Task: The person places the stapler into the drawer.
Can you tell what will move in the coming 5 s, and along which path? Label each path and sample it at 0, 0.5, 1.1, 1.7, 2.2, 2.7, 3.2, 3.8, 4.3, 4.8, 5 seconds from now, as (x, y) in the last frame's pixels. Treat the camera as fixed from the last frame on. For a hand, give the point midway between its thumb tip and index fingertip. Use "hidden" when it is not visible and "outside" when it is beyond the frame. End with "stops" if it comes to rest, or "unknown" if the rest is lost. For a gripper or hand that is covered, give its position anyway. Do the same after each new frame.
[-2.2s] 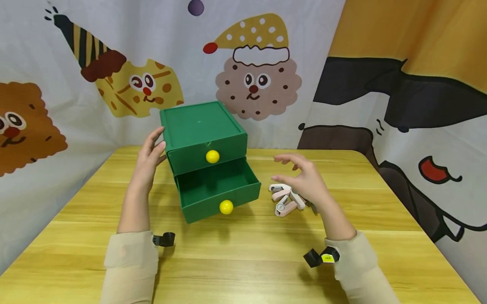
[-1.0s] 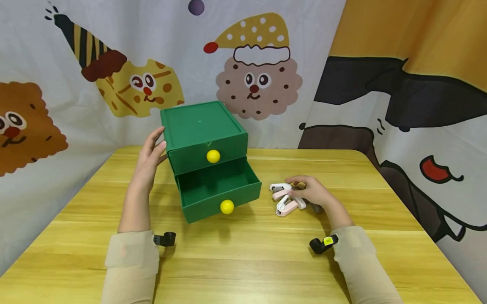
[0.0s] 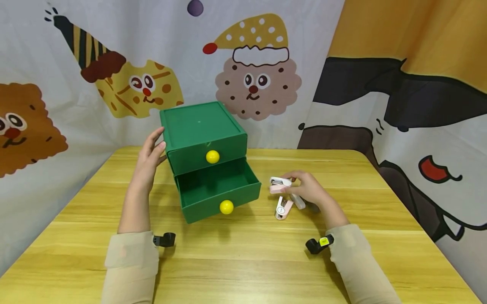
pink and white stapler: (280, 185) (279, 173) (268, 162) (242, 172) (240, 186) stops
right hand: (283, 185) (281, 174) (272, 164) (246, 170) (251, 171) (272, 176) (280, 191) (284, 205) stops

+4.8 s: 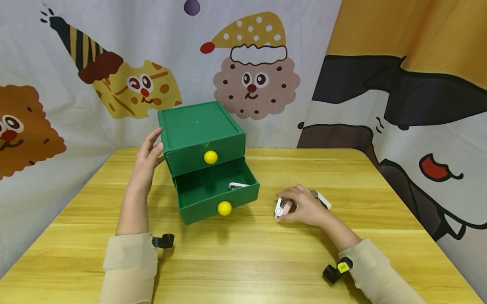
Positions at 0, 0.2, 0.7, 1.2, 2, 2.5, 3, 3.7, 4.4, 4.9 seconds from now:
pink and white stapler: (282, 209) (282, 205) (281, 195) (270, 179) (234, 174) (222, 180) (207, 197) stops
right hand: (279, 209) (279, 205) (278, 194) (266, 178) (231, 171) (219, 178) (229, 176) (268, 180) (292, 190) (296, 196)

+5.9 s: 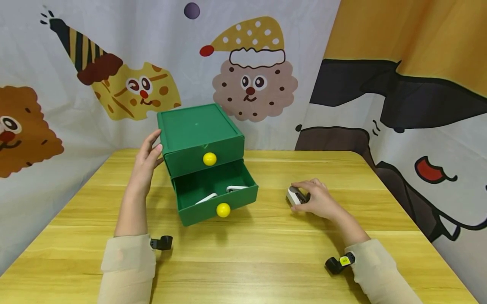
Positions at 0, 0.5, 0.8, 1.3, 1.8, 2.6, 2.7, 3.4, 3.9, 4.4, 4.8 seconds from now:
gray and white stapler: (296, 196) (289, 188) (282, 183) (264, 179) (244, 175) (207, 181) stops
green drawer with yellow knob: (219, 203) (219, 203) (219, 203) (219, 203) (219, 203) (219, 203) (219, 203) (219, 203) (219, 205) (218, 203) (216, 193)
right hand: (293, 197) (284, 188) (278, 183) (260, 179) (239, 175) (228, 179) (229, 179) (231, 201) (224, 215) (222, 212) (218, 200)

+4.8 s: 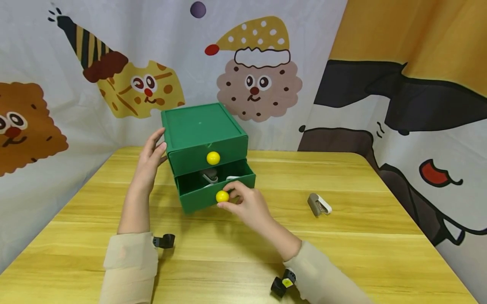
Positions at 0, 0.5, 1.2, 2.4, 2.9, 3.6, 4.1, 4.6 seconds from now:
green drawer with yellow knob: (219, 193) (214, 183) (213, 178) stops
green drawer with yellow knob: hidden (213, 197) (213, 197) (213, 196) (216, 201) (221, 213) stops
right hand: (221, 199) (216, 186) (215, 181) (215, 197) (218, 205) (224, 219) (229, 218) (256, 204)

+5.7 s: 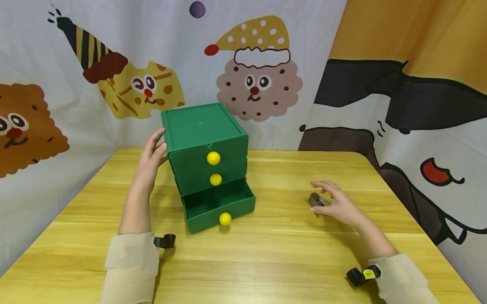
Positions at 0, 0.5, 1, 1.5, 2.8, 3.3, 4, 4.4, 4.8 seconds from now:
gray and white stapler: (318, 202) (318, 202) (320, 203) (318, 201) (274, 187) (253, 187) (240, 188) (222, 197) (222, 197)
right hand: (312, 197) (317, 202) (317, 204) (315, 202) (270, 186) (248, 186) (236, 188) (238, 188) (234, 200)

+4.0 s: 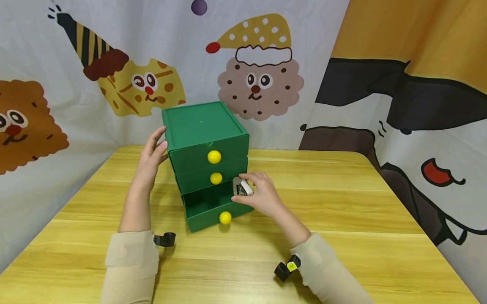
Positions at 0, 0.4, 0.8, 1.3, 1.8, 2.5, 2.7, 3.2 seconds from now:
gray and white stapler: (242, 187) (224, 196) (224, 196) (224, 196) (224, 196) (224, 196) hidden hidden
green drawer with yellow knob: (221, 213) (221, 213) (221, 213) (221, 213) (222, 212) (218, 201) (217, 198) (214, 194)
right hand: (236, 187) (238, 187) (234, 199) (229, 213) (226, 219) (222, 204) (220, 200) (218, 195)

